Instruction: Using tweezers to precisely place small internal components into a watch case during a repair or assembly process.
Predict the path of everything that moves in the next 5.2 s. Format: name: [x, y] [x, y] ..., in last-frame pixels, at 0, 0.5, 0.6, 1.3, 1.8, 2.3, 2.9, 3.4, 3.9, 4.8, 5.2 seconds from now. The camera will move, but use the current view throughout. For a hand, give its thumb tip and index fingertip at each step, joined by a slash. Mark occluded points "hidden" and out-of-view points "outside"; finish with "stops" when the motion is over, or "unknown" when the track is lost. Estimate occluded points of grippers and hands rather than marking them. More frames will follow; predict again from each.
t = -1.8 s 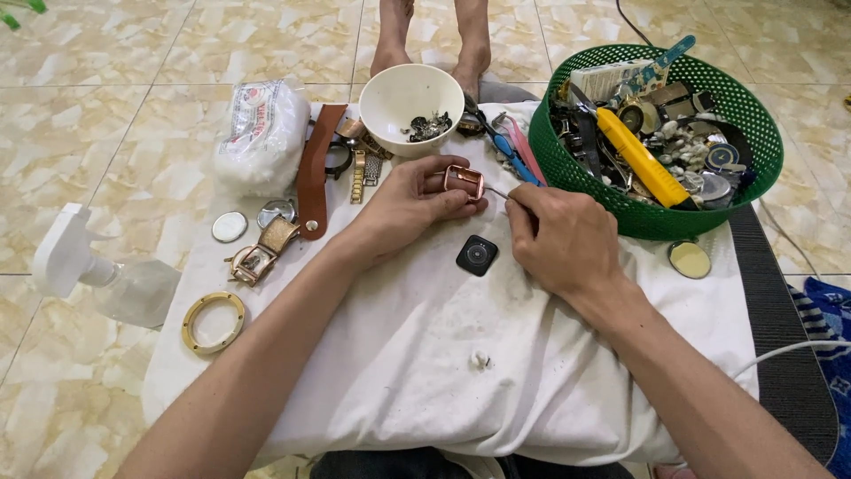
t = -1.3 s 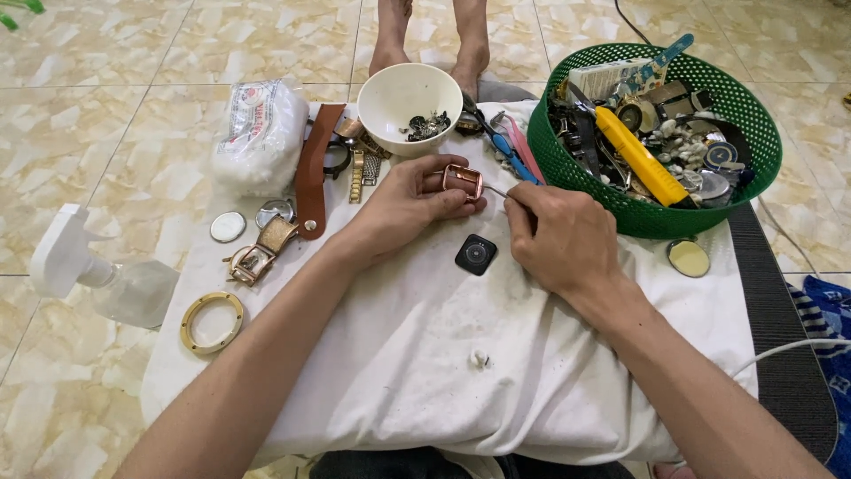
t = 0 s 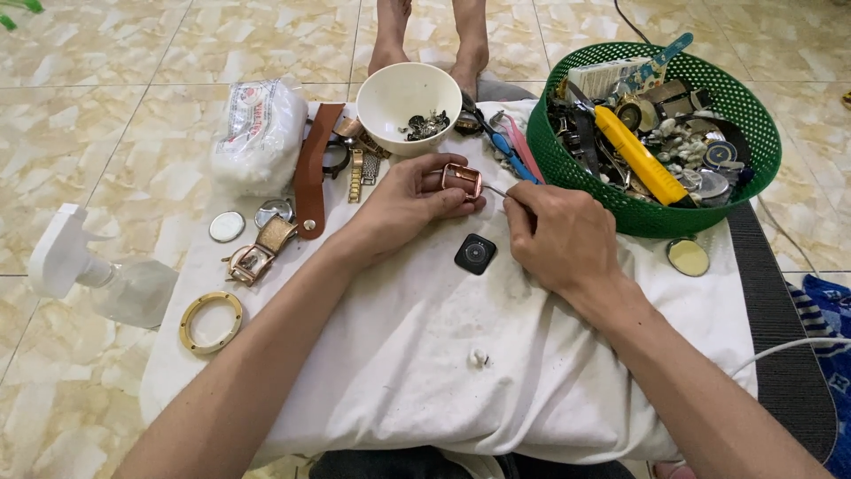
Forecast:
left hand: [462, 195]/[465, 160] [461, 194]/[466, 160] [461, 194]/[466, 160] [462, 192]/[466, 157] [464, 200]/[464, 157] [454, 169]/[466, 155] [462, 171]/[475, 148] [455, 161]/[474, 147] [452, 160]/[477, 152] [444, 166]/[469, 158] [445, 165]/[468, 157]

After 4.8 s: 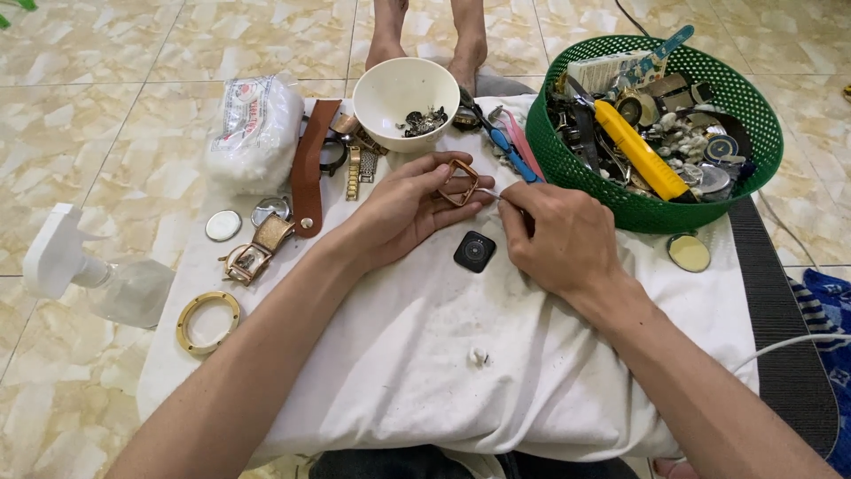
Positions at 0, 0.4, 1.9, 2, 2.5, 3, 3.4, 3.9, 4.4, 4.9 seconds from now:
right hand: [509, 193]/[507, 209] [511, 193]/[507, 206] [507, 194]/[498, 194] [506, 197]/[498, 199] [506, 193]/[504, 206] [505, 197]/[508, 215] stops

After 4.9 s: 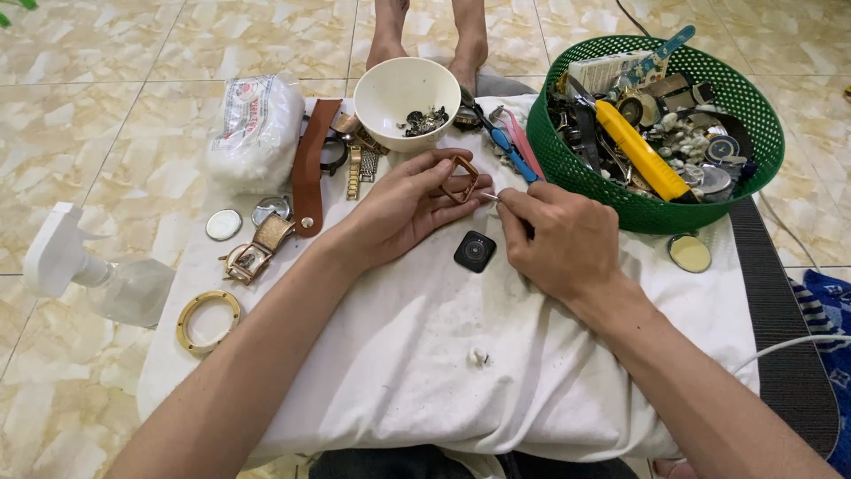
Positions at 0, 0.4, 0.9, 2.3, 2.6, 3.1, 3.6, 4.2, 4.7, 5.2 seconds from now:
right hand: [510, 196]/[513, 219] [510, 196]/[508, 211] [505, 201]/[502, 215] [509, 191]/[505, 199] stops

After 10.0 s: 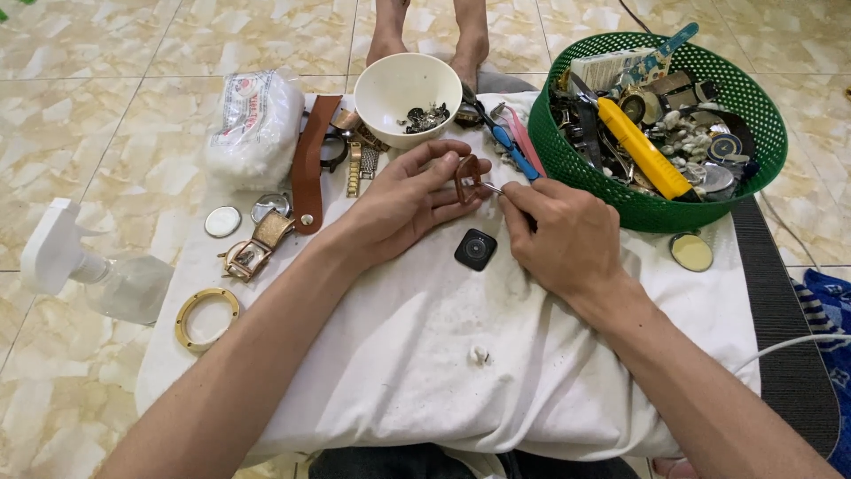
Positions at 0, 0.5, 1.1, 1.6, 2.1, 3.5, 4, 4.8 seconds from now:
rose-gold rectangular watch case: [468, 178] [460, 175] [457, 175] [459, 177] [456, 178] [455, 164] stops
left hand: [450, 153]/[469, 143] [446, 165]/[468, 146] [444, 169]/[462, 142] [454, 164]/[463, 144] [436, 152]/[464, 146] [432, 139]/[464, 145] stops
right hand: [509, 187]/[504, 200] [512, 186]/[506, 183] [508, 192]/[504, 189] [508, 191]/[504, 192] [503, 198]/[496, 202] [502, 194]/[495, 195] [517, 187]/[515, 190] [505, 194]/[503, 198]

